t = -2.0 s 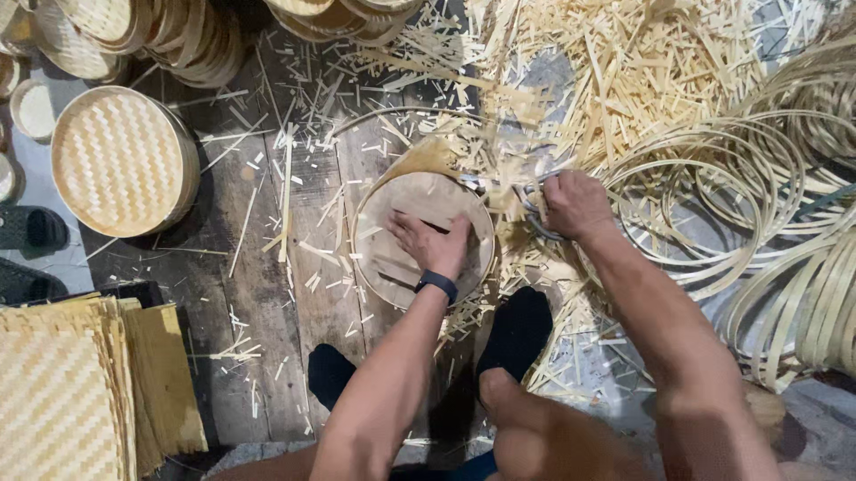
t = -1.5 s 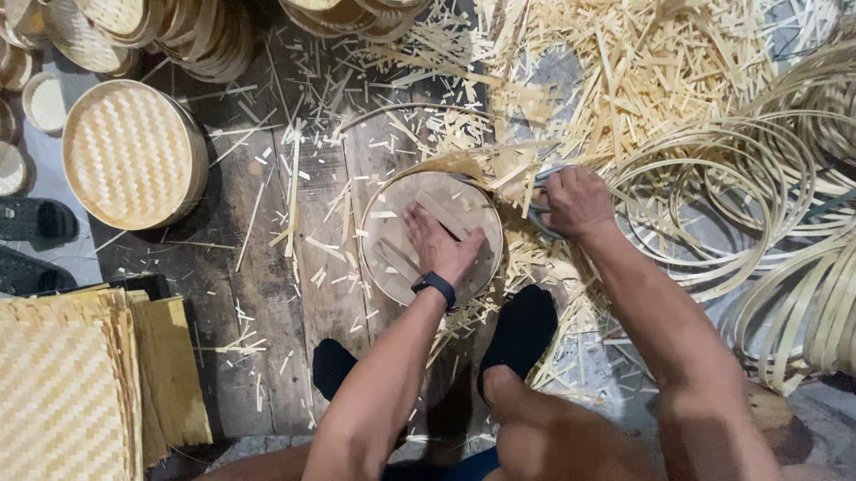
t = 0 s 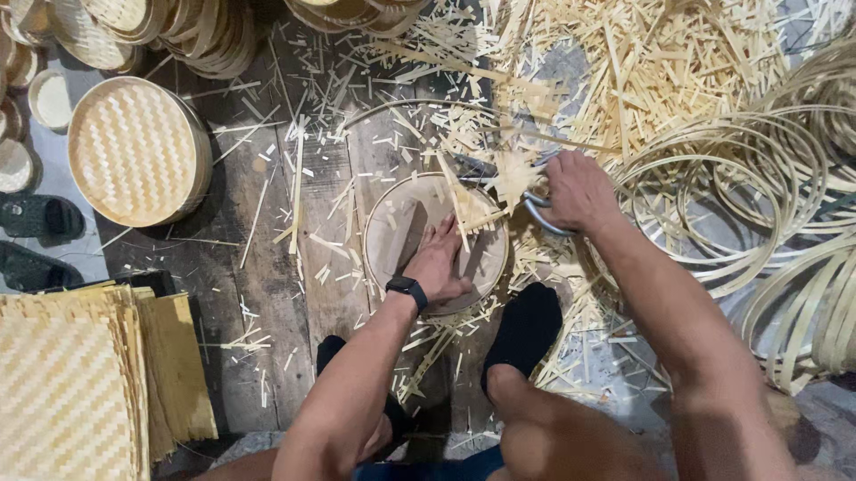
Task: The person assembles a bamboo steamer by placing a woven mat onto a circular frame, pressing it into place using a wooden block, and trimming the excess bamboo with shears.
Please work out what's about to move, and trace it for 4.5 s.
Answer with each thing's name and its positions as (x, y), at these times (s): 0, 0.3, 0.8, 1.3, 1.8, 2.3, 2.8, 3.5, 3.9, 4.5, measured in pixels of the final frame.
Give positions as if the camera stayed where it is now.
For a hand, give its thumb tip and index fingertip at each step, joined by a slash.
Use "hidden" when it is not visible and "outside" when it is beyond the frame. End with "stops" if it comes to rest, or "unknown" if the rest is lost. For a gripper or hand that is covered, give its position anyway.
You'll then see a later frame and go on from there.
metal shears: (508, 180) (509, 194) (648, 117) (564, 154) stops
round wooden mold block: (436, 243) (436, 245) (434, 250) (446, 255) (445, 257) (440, 258) (443, 231) (442, 228) (470, 220) (506, 229)
round woven bamboo tray: (436, 243) (435, 245) (435, 250) (450, 253) (448, 256) (441, 259) (443, 233) (442, 231) (457, 206) (495, 217)
left hand: (467, 284)/(464, 223) (466, 284)/(465, 222) (468, 260)/(457, 221) (470, 184)/(462, 182) (458, 173)/(451, 174) (383, 240)/(374, 237) (394, 267)/(406, 265) (410, 281)/(419, 286) (423, 264)/(412, 234) (459, 249)/(456, 207)
right hand: (529, 200)/(552, 176) (526, 215)/(553, 195) (618, 107)/(621, 133) (501, 233)/(507, 232) (504, 232)/(517, 228) (508, 256)/(512, 259) (502, 262)/(504, 270) (497, 266)/(498, 270) (483, 226)/(473, 210) (504, 242)/(487, 227)

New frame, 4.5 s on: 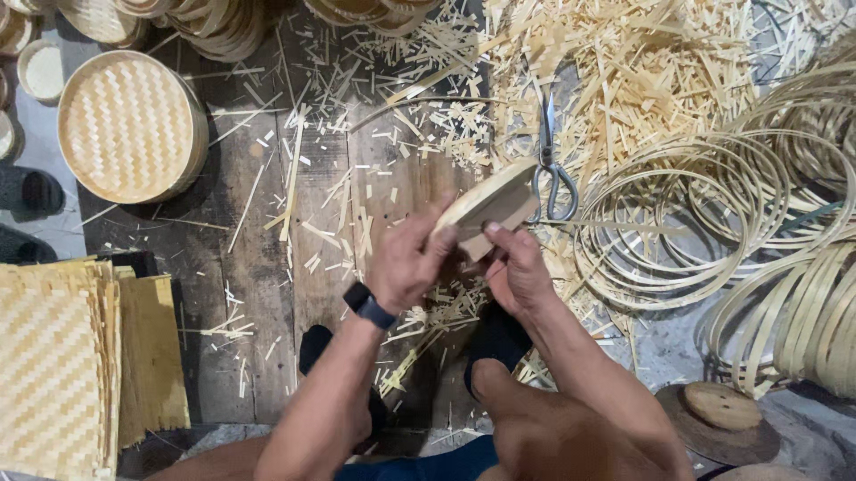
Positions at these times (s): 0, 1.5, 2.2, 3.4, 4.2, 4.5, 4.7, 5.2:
round wooden mold block: (491, 218) hidden (425, 207) stops
round woven bamboo tray: (481, 198) (425, 203) (232, 119) (142, 120) stops
square woven bamboo mat: (48, 377) (48, 377) (48, 377) outside outside outside (4, 377) outside
left hand: (447, 226)/(446, 190) (463, 225)/(450, 213) (245, 220)/(245, 208) (123, 311)/(57, 286) outside (101, 375)/(75, 370) (155, 373)/(118, 385) (39, 396)/(40, 382)
right hand: (489, 225)/(473, 214) (499, 272)/(498, 265) (491, 275)/(494, 270) (480, 272)/(484, 264) (480, 270)/(482, 265) (480, 273)/(483, 268) (479, 274)/(481, 268) (485, 269)/(486, 264)

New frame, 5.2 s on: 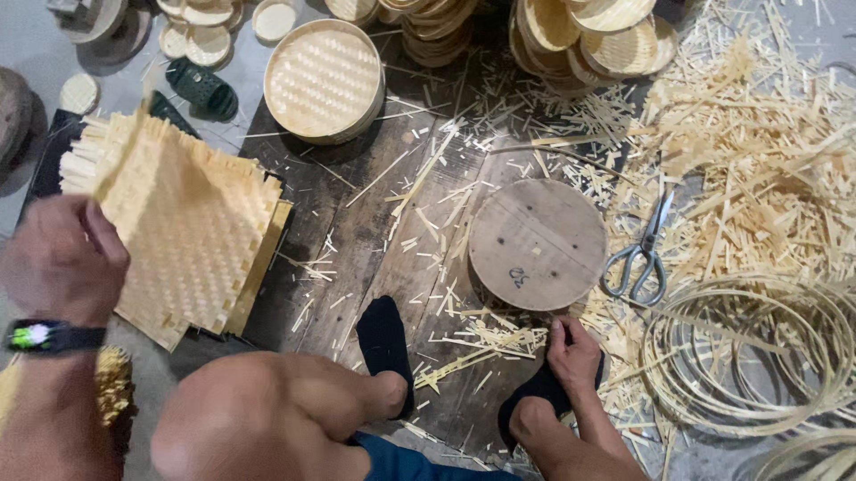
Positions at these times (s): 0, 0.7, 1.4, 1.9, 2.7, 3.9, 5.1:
square woven bamboo mat: (134, 180) (556, 260) (550, 254) (551, 253) (563, 256) stops
thin bamboo hoop: hidden hidden hidden hidden hidden outside (632, 347)
bunch of thin bamboo hoops: (738, 358) (738, 358) (738, 358) (775, 370) (756, 367) outside outside
left hand: (198, 249)/(199, 240) (491, 282)/(477, 270) (483, 247)/(474, 241) (477, 241)/(458, 226) (452, 213)/(434, 191) (658, 290)/(673, 263) (606, 211)/(583, 261)
right hand: (557, 322)/(558, 319) (603, 303)/(602, 299) (600, 295)/(609, 292) (831, 383)/(846, 389) (731, 440)/(731, 422) (841, 347)/(816, 350) (600, 258)/(620, 256)

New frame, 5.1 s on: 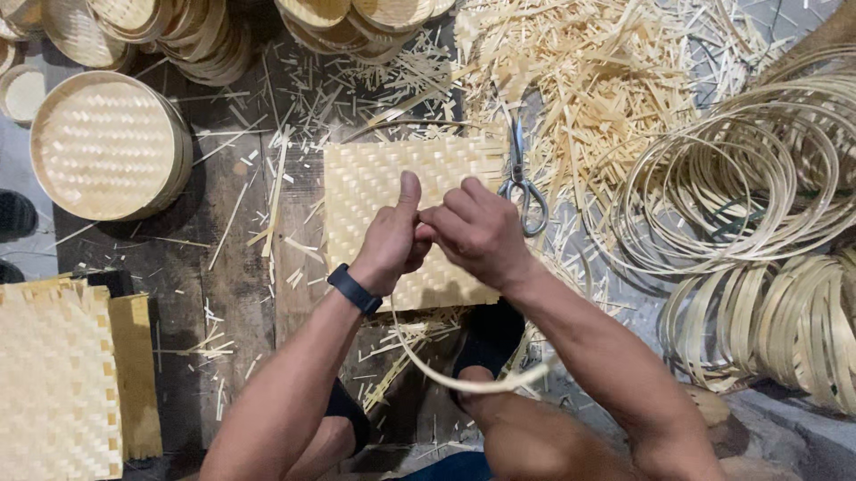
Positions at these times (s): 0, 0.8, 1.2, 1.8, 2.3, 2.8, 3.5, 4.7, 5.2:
square woven bamboo mat: (412, 220) (412, 220) (412, 220) (412, 220) (412, 220) (412, 220) (412, 220) (426, 208) (420, 220)
thin bamboo hoop: (484, 305) (431, 241) (431, 262) (402, 217) (417, 233) (418, 229) (420, 226) (429, 220) (422, 224)
left hand: (409, 177)/(414, 237) (348, 187)/(352, 214) (345, 209)/(340, 231) (282, 203)/(296, 228) (346, 239)/(338, 227) (351, 243)/(342, 235) (354, 242)/(346, 234) (409, 153)/(411, 149) (413, 148)/(406, 163)
right hand: (420, 232)/(437, 221) (521, 181)/(497, 203) (478, 195)/(491, 221) (509, 198)/(492, 194) (484, 227)/(489, 206) (486, 228)/(489, 218) (487, 223)/(490, 216) (393, 292)/(396, 245) (439, 159)/(438, 158)

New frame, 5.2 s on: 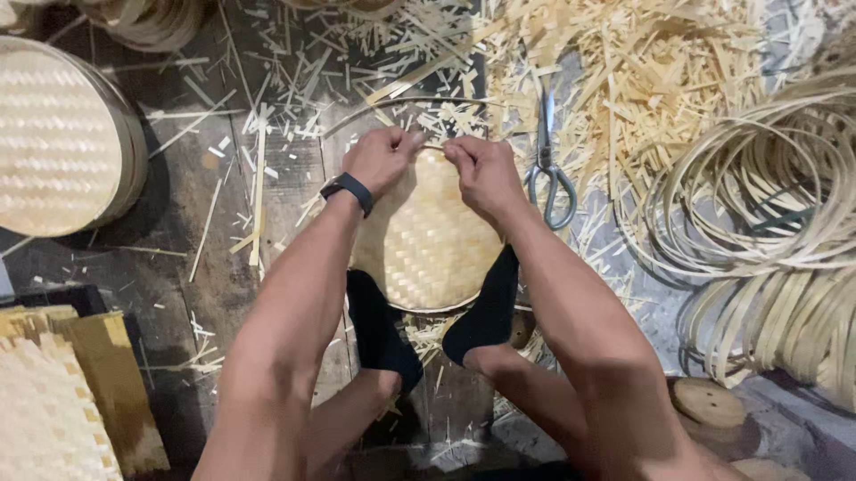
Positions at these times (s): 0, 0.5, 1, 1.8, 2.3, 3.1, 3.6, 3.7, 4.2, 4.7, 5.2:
metal shears: (546, 160) (546, 160) (546, 160) (546, 160) (546, 160) (546, 160) (546, 160) (546, 160) (540, 189) (523, 229) (510, 221)
round wooden mold block: hidden hidden hidden hidden hidden (421, 273) (422, 278) (423, 275) (429, 247) (422, 245) (421, 249)
square woven bamboo mat: (428, 230) (430, 235) (422, 236) (419, 218) (424, 227) (421, 263) (421, 268) (423, 264) (431, 237) stops
left hand: (417, 138)/(407, 154) (421, 147)/(407, 167) (366, 158)/(360, 185) (292, 235)/(291, 251) (295, 244)/(316, 229) (396, 273)/(363, 232) (398, 278)/(368, 239) (397, 271)/(372, 229) (444, 286)/(456, 241) (438, 272)/(461, 236) (435, 282)/(462, 251)
right hand: (451, 154)/(449, 152) (483, 157)/(478, 176) (479, 158)/(475, 184) (611, 282)/(627, 274) (531, 241)/(520, 242) (441, 265)/(441, 217) (440, 269)/(441, 226) (463, 254)/(474, 223) (529, 228)/(547, 218) (530, 249)/(553, 232) (519, 245)/(543, 228)

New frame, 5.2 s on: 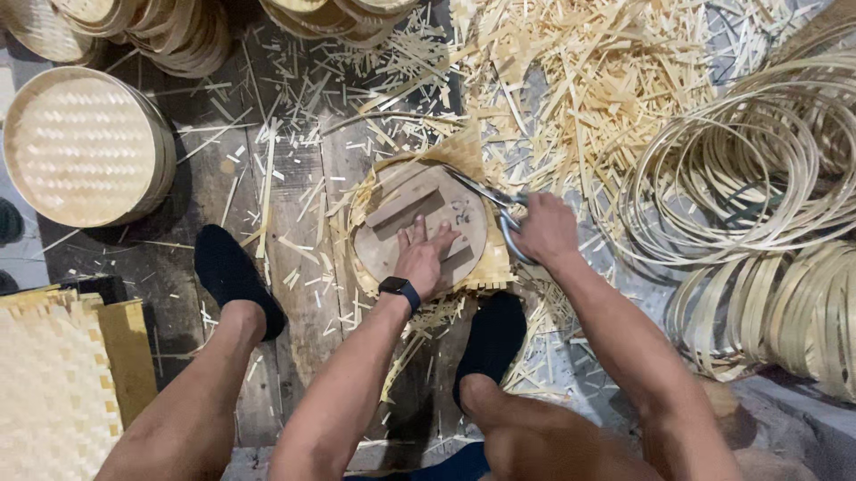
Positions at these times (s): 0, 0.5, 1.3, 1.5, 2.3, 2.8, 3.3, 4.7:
metal shears: (500, 200) (493, 189) (488, 196) (482, 192) (477, 187) (469, 185) (466, 189) (475, 190)
round wooden mold block: (420, 227) (421, 229) (413, 243) (415, 239) (417, 236) (417, 237) (412, 239) (410, 239)
square woven bamboo mat: (425, 222) (424, 226) (410, 243) (410, 240) (412, 239) (412, 237) stops
left hand: (433, 257)/(457, 229) (425, 264)/(456, 245) (451, 206)/(388, 211) (453, 214)/(393, 207) (463, 247)/(417, 202) (455, 262)/(430, 205) (436, 263)/(440, 212) (438, 273)/(450, 267)
right hand: (509, 222)/(532, 207) (512, 209)/(535, 196) (506, 228)/(537, 205) (509, 196)/(523, 190) (501, 212)/(521, 182) (494, 196)/(509, 185) (503, 206)/(510, 180) (501, 191)/(508, 179)

